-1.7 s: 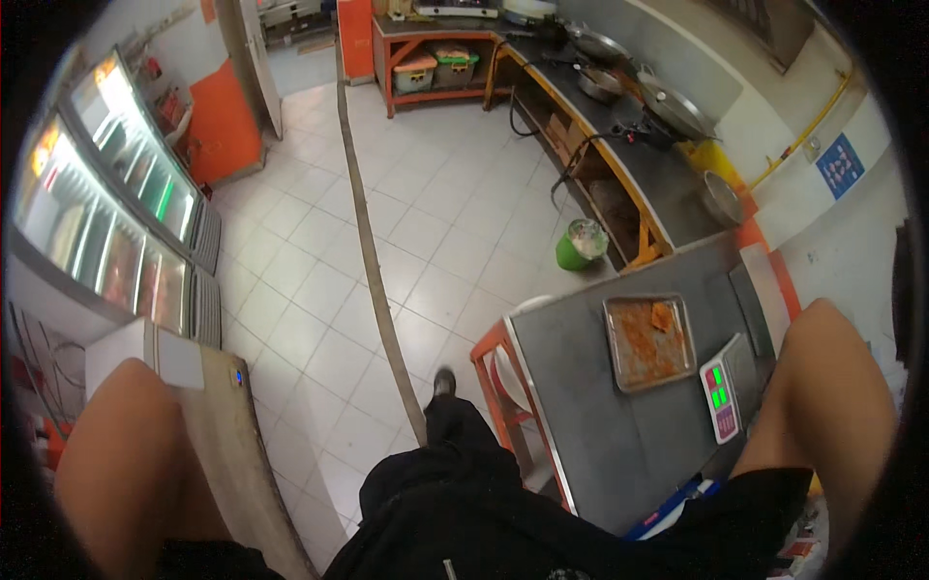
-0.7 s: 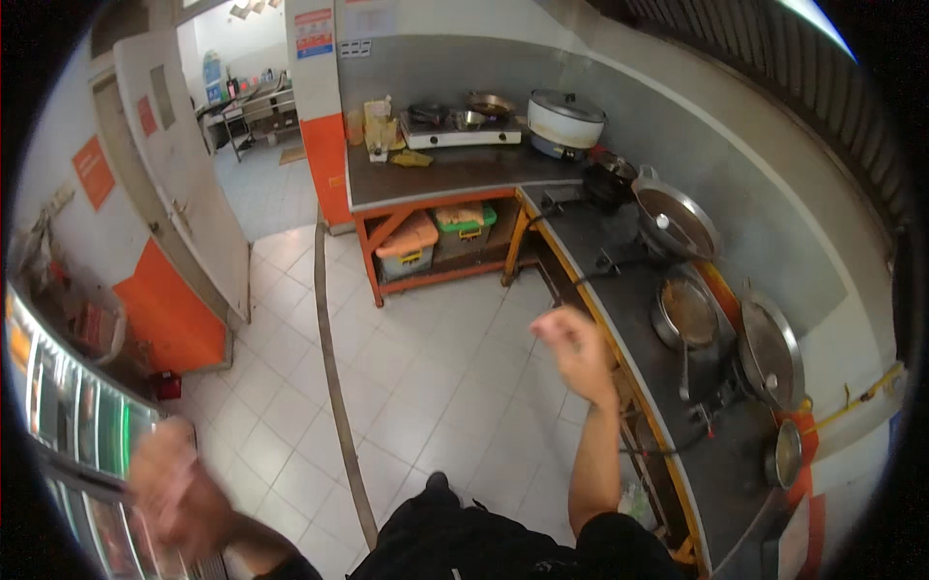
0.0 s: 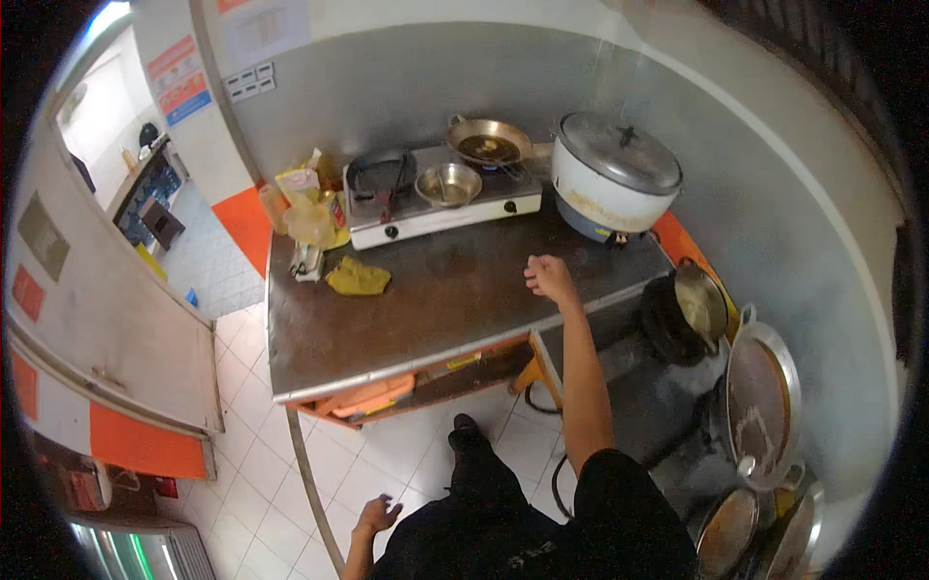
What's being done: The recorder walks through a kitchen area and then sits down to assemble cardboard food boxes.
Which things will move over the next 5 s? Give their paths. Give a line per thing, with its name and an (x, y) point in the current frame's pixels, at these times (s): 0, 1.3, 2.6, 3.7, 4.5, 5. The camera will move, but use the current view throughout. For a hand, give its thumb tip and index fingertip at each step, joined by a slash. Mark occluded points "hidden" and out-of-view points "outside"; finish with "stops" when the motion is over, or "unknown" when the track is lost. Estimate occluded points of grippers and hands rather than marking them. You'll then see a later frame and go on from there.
wire skimmer with metal handle: (505, 155) (498, 138) (493, 159) (519, 165) (519, 165) (499, 163)
left hand: (403, 506)/(389, 498) (385, 446)/(384, 450) (391, 462)/(391, 474) (441, 497)/(446, 501) (431, 503)/(435, 508) (388, 464)/(391, 469)
right hand: (532, 259)/(530, 271) (523, 182)/(526, 181) (517, 179)/(509, 188) (531, 212)/(529, 213) (540, 209)/(529, 216) (520, 176)/(514, 189)

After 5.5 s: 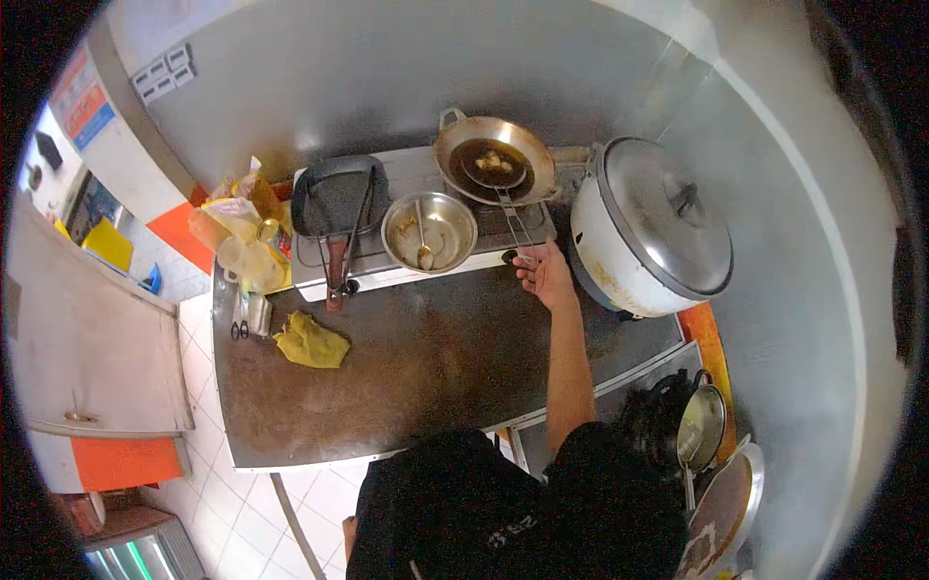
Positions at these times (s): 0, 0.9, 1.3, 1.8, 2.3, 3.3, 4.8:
left hand: (356, 509)/(355, 511) (407, 414)/(399, 392) (416, 453)/(422, 416) (405, 457)/(400, 463) (414, 490)/(399, 504) outside (374, 543)/(365, 524)
right hand: (549, 238)/(521, 251) (424, 366)/(396, 375) (452, 412)/(410, 393) (424, 460)/(430, 430) (407, 499)/(435, 471) outside outside/(398, 579)

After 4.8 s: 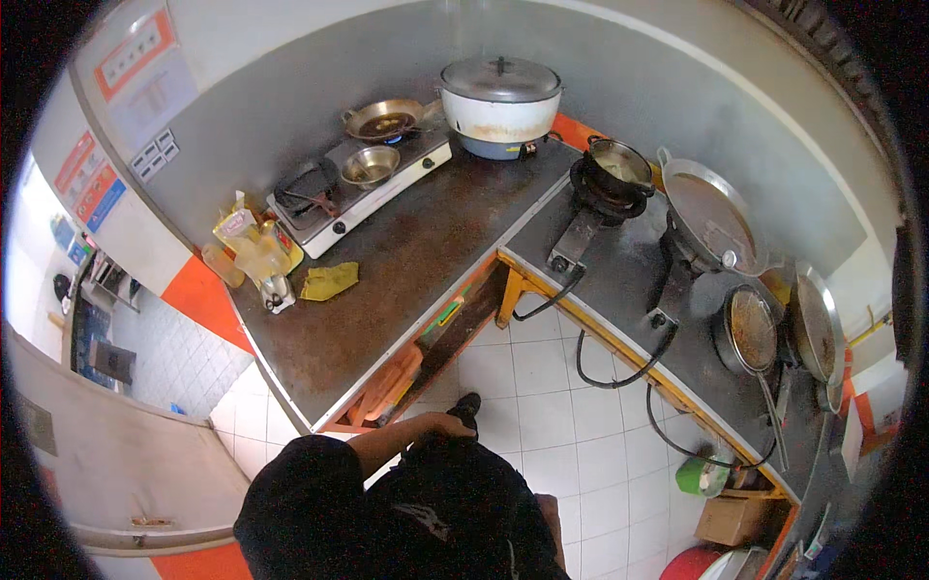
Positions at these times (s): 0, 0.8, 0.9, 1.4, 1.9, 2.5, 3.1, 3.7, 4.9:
left hand: (475, 437)/(460, 438) (500, 440)/(490, 439) (485, 433)/(476, 431) (505, 421)/(494, 406) (526, 409)/(517, 404) (600, 545)/(590, 527) outside outside unknown
right hand: (537, 492)/(534, 495) (540, 515)/(538, 514) (540, 510)/(538, 510) (561, 513)/(559, 511) (484, 562)/(480, 558) outside outside outside unknown

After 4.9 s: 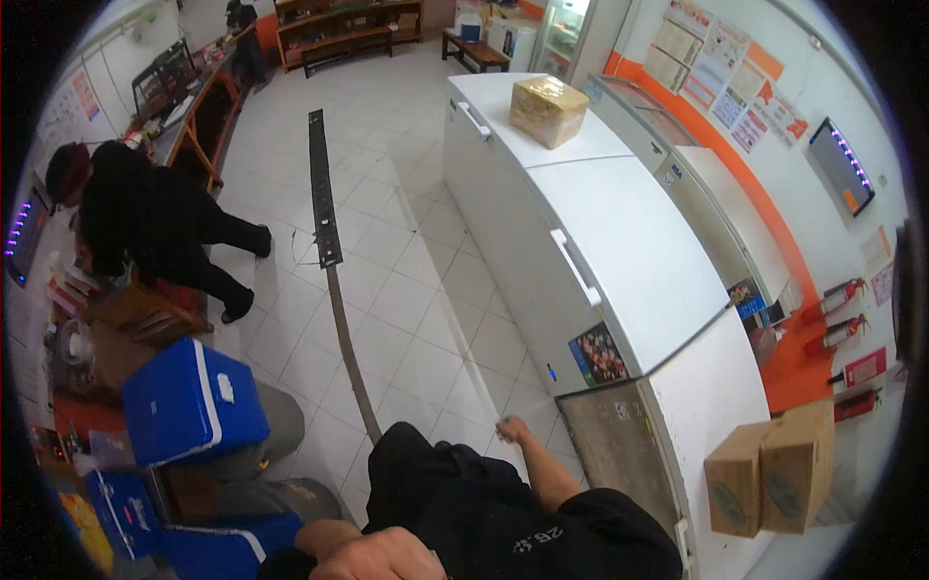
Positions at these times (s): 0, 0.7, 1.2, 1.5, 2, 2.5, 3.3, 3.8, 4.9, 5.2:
left hand: outside (344, 31)/(362, 22) outside outside outside (439, 25)/(436, 28) (449, 36)/(445, 44) (470, 53)/(458, 52) (471, 49)/(464, 45) (471, 50)/(464, 46)
right hand: (495, 428)/(499, 432) (498, 320)/(498, 329) (441, 148)/(445, 153) (453, 92)/(457, 89) (463, 127)/(467, 131) (479, 82)/(483, 86) (483, 35)/(486, 36) (476, 32)/(474, 30) stops

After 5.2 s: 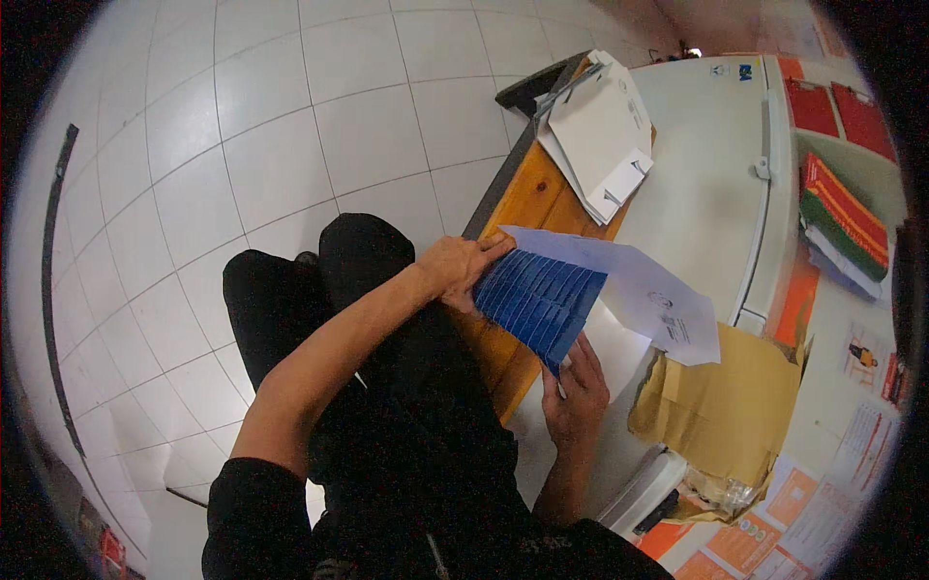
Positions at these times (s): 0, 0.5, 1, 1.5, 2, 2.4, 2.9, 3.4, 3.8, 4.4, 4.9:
stack of nested blue food boxes: (566, 304) (568, 307) (574, 313) (570, 310) (585, 301) (607, 388) stops
blue and white foldable cardboard box: (599, 135) (599, 135) (599, 135) (599, 135) (599, 135) (599, 135) (615, 121) (611, 113) (629, 101) (711, 111) (127, 195)
left hand: (475, 312)/(512, 238) (476, 314)/(509, 242) (480, 317)/(508, 242) (477, 318)/(500, 243) (498, 311)/(521, 236) (442, 287)/(447, 241) (271, 316)/(260, 308) (270, 322)/(260, 317) (272, 320)/(264, 317) (275, 321)/(263, 317) (209, 454)/(137, 471)
right hand: (551, 370)/(555, 356) (548, 368)/(554, 355) (637, 363)/(649, 359) (629, 352)/(623, 355) (649, 361)/(665, 357) (490, 99)/(521, 82) (559, 138)/(574, 134) (566, 142)/(576, 136) (644, 110)/(648, 102) (740, 98)/(742, 99) (335, 241)/(294, 241)

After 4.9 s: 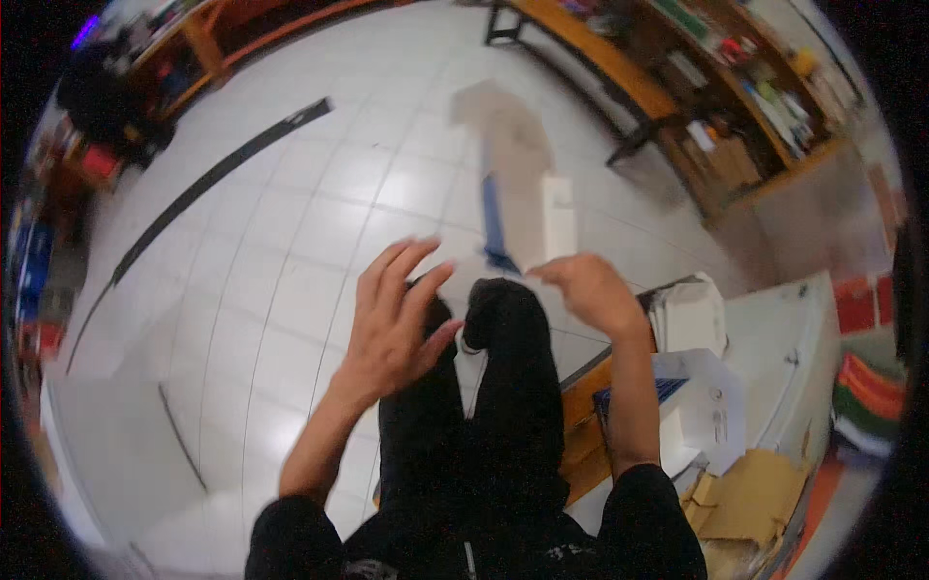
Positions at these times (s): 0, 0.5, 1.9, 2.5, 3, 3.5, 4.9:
blue and white foldable cardboard box: (520, 196) (443, 354) (470, 356) (485, 358) (485, 367) (444, 356) (477, 407)
left hand: (450, 317)/(445, 265) (444, 361)/(436, 369) (435, 378)/(429, 367) (466, 368)/(463, 351) (477, 370)/(480, 352) (456, 421)/(381, 351) (455, 409)/(469, 396)
right hand: (572, 281)/(551, 273) (490, 391)/(485, 382) (503, 374)/(509, 354) (510, 384)/(512, 368) (510, 386)/(512, 368) (455, 432)/(461, 407) (492, 419)/(484, 417)

